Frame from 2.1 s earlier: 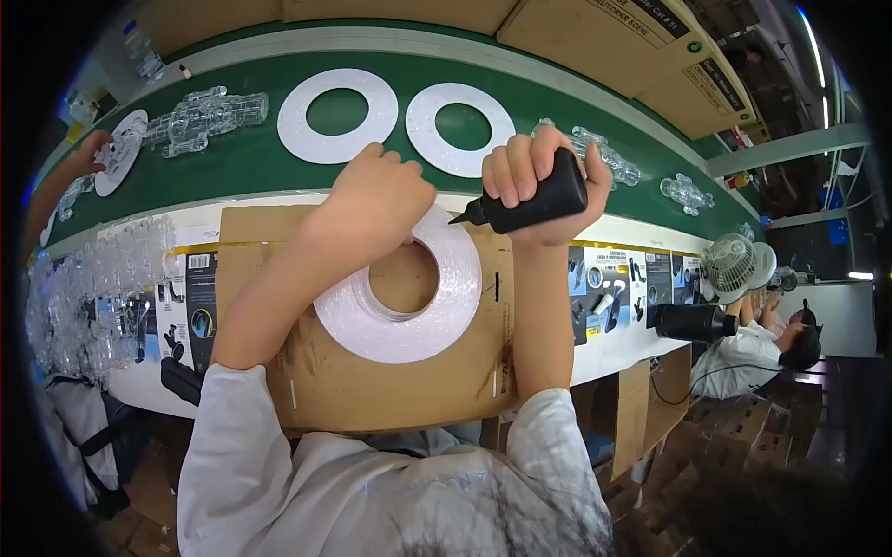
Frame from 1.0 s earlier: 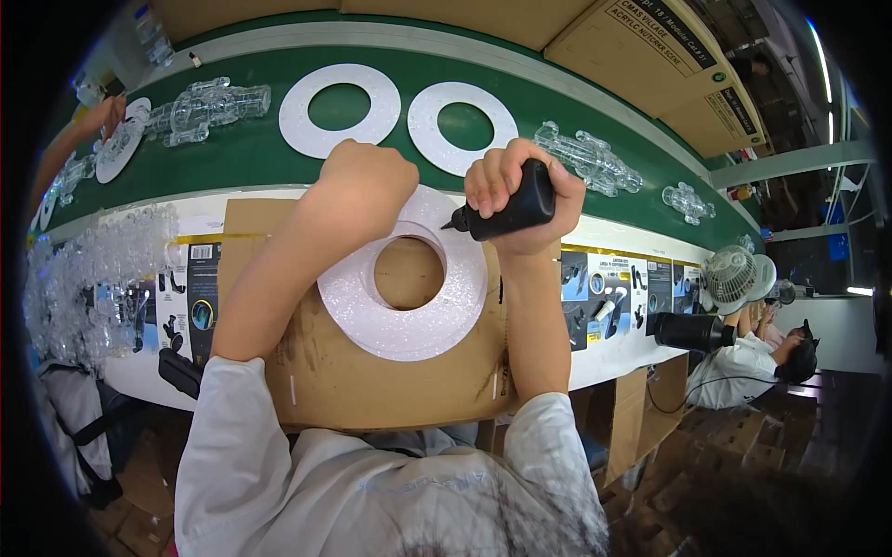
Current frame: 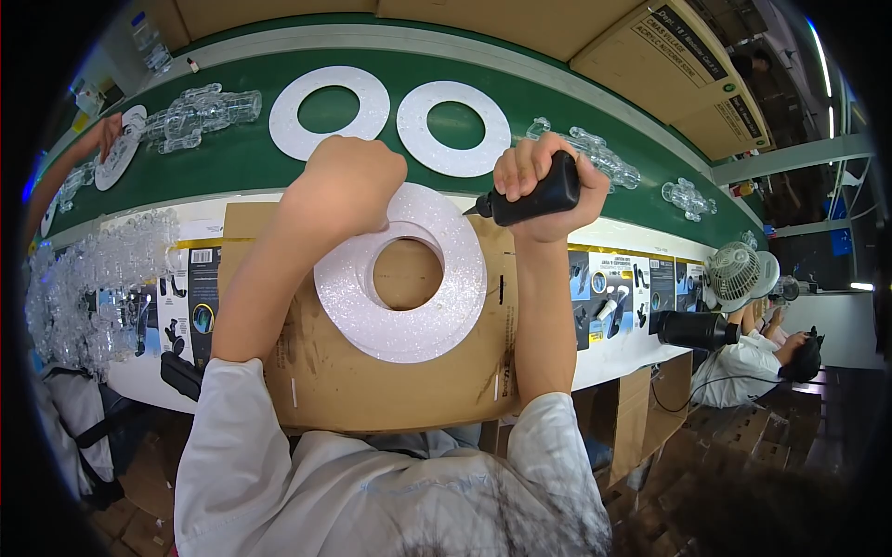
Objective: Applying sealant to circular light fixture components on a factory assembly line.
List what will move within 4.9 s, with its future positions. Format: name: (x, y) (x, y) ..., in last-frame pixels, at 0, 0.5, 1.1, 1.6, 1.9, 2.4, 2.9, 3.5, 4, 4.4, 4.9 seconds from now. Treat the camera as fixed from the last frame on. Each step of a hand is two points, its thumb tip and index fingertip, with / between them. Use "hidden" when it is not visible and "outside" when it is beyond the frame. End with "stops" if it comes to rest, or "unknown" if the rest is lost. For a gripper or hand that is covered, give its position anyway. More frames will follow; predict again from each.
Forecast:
black sealant squeeze bottle: (534, 195) (539, 200) (529, 198) (524, 203) (521, 206) (515, 202) (515, 208) (513, 203) (513, 204) (512, 205) (536, 199)
left hand: (365, 210)/(366, 193) (370, 197)/(379, 189) (375, 220)/(371, 192) (377, 213)/(379, 187) (378, 216)/(377, 190) (375, 217)/(369, 191) (399, 229)/(415, 180) (384, 206)/(386, 190) (396, 220)/(394, 196) (391, 221)/(391, 199) (385, 211)/(390, 200)
right hand: (588, 159)/(547, 174) (605, 160)/(554, 178) (586, 164)/(541, 179) (589, 157)/(537, 185) (584, 157)/(531, 187) (571, 157)/(523, 182) (578, 159)/(526, 189) (575, 160)/(523, 184) (581, 159)/(527, 186) (573, 166)/(524, 187) (607, 165)/(552, 178)

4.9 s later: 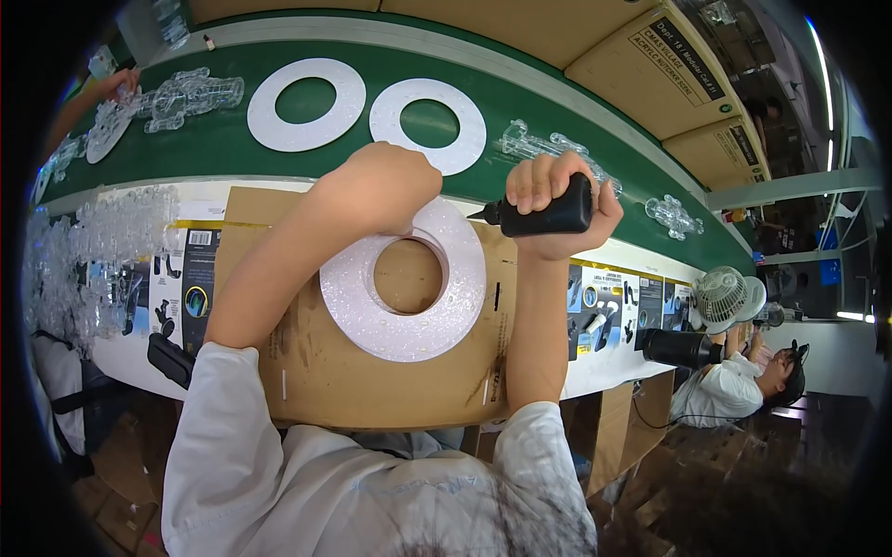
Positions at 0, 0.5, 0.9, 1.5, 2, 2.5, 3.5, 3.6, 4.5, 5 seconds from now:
black sealant squeeze bottle: (544, 210) (536, 208) (538, 205) (541, 212) (562, 213) (601, 224) (676, 262) (696, 302) (686, 370) (685, 367)
white glittery flat ring: (403, 274) (401, 275) (401, 275) (401, 274) (401, 272) (396, 268) (431, 233) (502, 197) (605, 191) (603, 187)
left hand: (392, 210)/(398, 200) (392, 216)/(395, 203) (391, 217)/(394, 201) (395, 223)/(394, 201) (402, 231)/(383, 200) (386, 229)/(376, 186) (405, 178)/(395, 146) (491, 146)/(488, 113) (605, 172)/(608, 153) (605, 167)/(608, 148)
right hand: (613, 184)/(561, 192) (597, 181)/(551, 187) (599, 176)/(554, 183) (594, 171)/(552, 192) (622, 173)/(583, 196) (663, 203)/(637, 213) (715, 271)/(702, 269) (725, 319)/(715, 317) (705, 386)/(699, 389) (705, 383)/(698, 387)

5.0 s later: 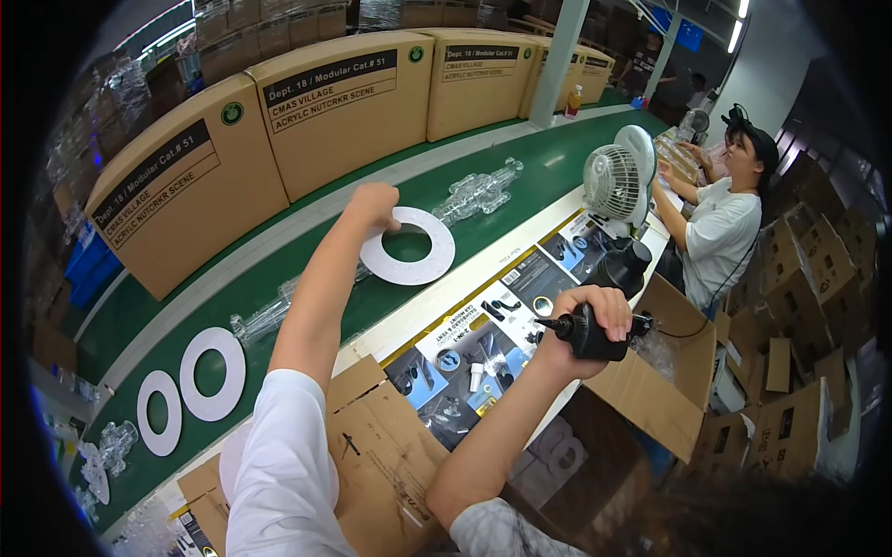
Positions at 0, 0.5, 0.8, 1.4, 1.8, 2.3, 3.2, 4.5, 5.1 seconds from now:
black sealant squeeze bottle: (588, 331) (584, 330) (583, 332) (338, 324) (257, 402) (252, 414) (251, 408) (266, 389) (268, 387)
white glittery flat ring: (407, 244) (417, 241) (408, 238) (367, 261) (314, 292) stops
white glittery flat ring: (258, 462) (258, 462) (258, 462) (258, 462) (225, 497) (233, 495) (232, 497) (222, 497) (221, 497)
left hand: (391, 227)/(381, 211) (403, 226)/(391, 211) (401, 225)/(384, 215) (247, 423)/(224, 399) (264, 467)/(245, 451) (258, 459)/(251, 448) (261, 461)/(245, 447) (247, 459)/(242, 449) (248, 463)/(240, 452)
right hand: (632, 317)/(629, 331) (630, 312)/(627, 326) (629, 313)/(625, 327) (359, 252)/(359, 282) (251, 338)/(244, 379) (244, 362)/(247, 396) (242, 354)/(242, 390) (264, 327)/(256, 369) (263, 333)/(258, 369)

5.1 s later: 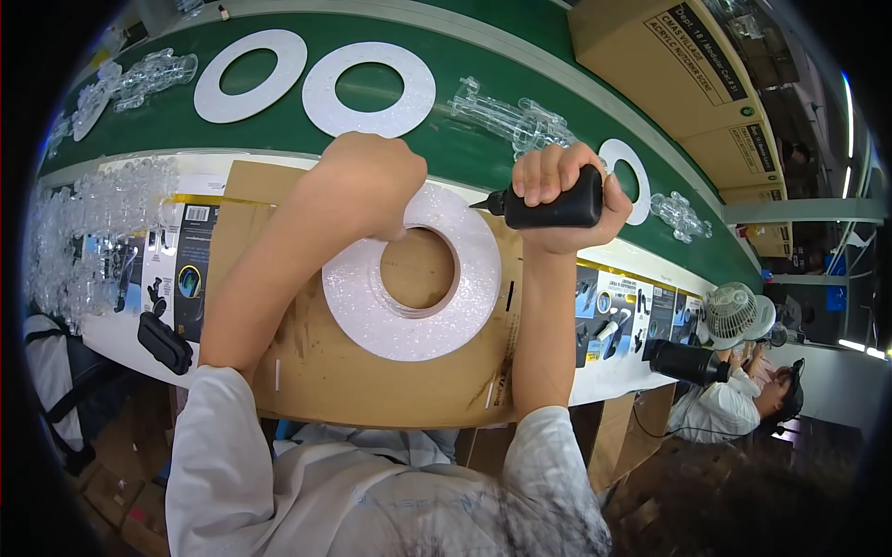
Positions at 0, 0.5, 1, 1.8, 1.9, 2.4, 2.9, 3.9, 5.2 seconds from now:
black sealant squeeze bottle: (551, 203) (554, 203) (543, 202) (546, 217) (542, 215) (535, 214) (536, 215) (569, 207) (559, 205)
white glittery flat ring: (411, 272) (413, 268) (410, 270) (397, 242) (396, 240) (396, 241) (393, 224) stops
left hand: (376, 221)/(377, 200) (384, 214)/(386, 194) (384, 215)/(386, 198) (373, 197)/(364, 168) (375, 196)/(365, 167) (376, 197)/(365, 167) (366, 187)/(352, 157) (357, 178)/(353, 156) (370, 187)/(354, 155)
right hand: (618, 178)/(570, 185) (626, 181)/(576, 185) (609, 184)/(563, 184) (611, 169)/(560, 196) (607, 171)/(557, 194) (594, 175)/(548, 195) (606, 172)/(555, 198) (637, 172)/(590, 186) (631, 185)/(583, 189)

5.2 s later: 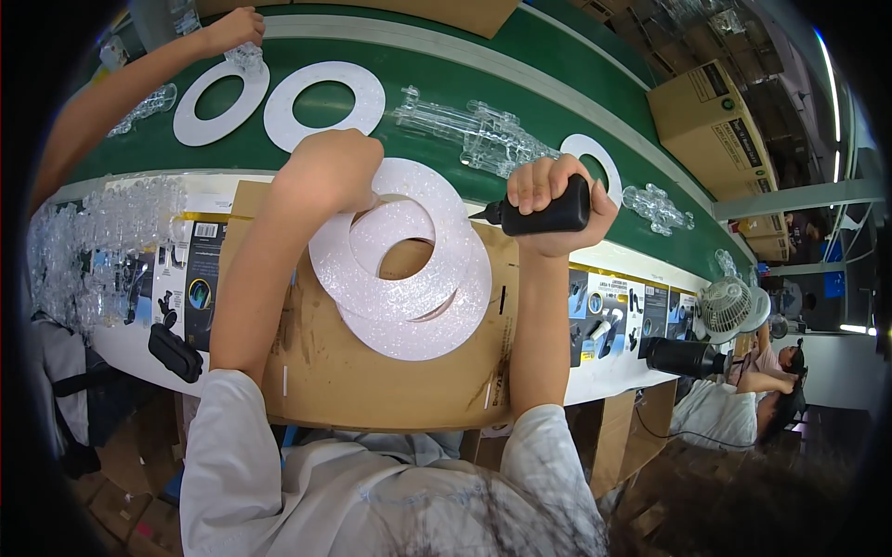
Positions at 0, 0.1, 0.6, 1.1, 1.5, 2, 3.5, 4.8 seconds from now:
black sealant squeeze bottle: (541, 210) (539, 209) (540, 205) (514, 222) (506, 222) (510, 218) (508, 222) (494, 240)
white glittery flat ring: (390, 238) (390, 238) (390, 239) (391, 223) (388, 222) (391, 221) hidden (386, 210)
right hand: (607, 186)/(562, 194) (602, 184)/(560, 192) (598, 178)/(558, 187) (568, 176)/(527, 204) (558, 179)/(518, 204) (561, 177)/(523, 198) (547, 172)/(513, 200) (541, 193)/(499, 221)

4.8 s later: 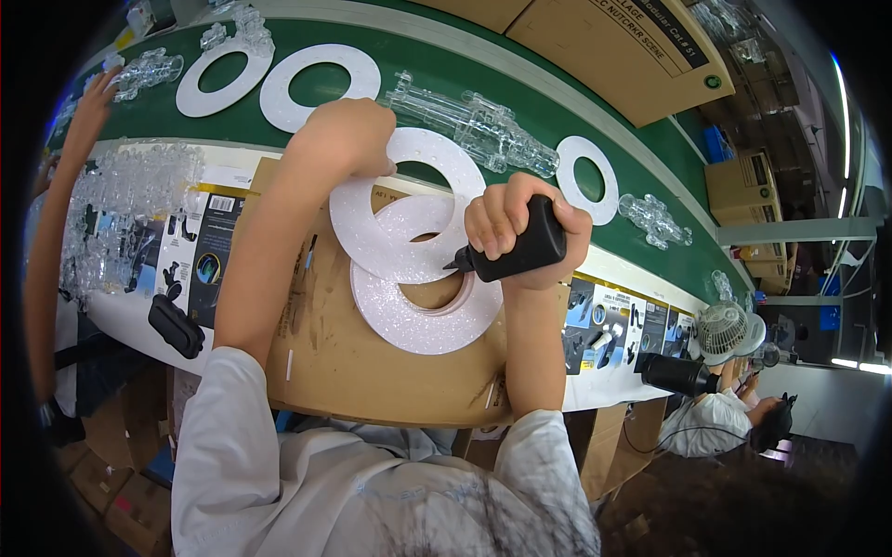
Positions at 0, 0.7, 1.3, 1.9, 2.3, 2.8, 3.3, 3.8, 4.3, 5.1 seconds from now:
black sealant squeeze bottle: (519, 244) (504, 251) (575, 237) (585, 244) (535, 201) (533, 188) (551, 201) (574, 216) (554, 224) (538, 219)
white glittery flat ring: (408, 203) (408, 202) (428, 221) (448, 289) (448, 289) (448, 289) (448, 289) (412, 262) (378, 214) (349, 186)
left hand: (383, 171)/(365, 145) (380, 169)/(363, 141) (403, 186)/(386, 159) (452, 228)/(459, 184) (483, 208)/(583, 187) (487, 206)/(573, 194) (467, 217)/(495, 161) (394, 208)/(402, 180) (349, 150)/(381, 119) (317, 129)/(348, 90)
right hand: (568, 203)/(525, 226) (545, 210)/(508, 236) (638, 205)/(602, 220) (644, 190)/(602, 206) (599, 144)/(550, 138) (585, 147)/(542, 140) (592, 155)/(578, 138) (628, 179)/(601, 155) (602, 177)/(559, 182) (576, 174)/(544, 185)

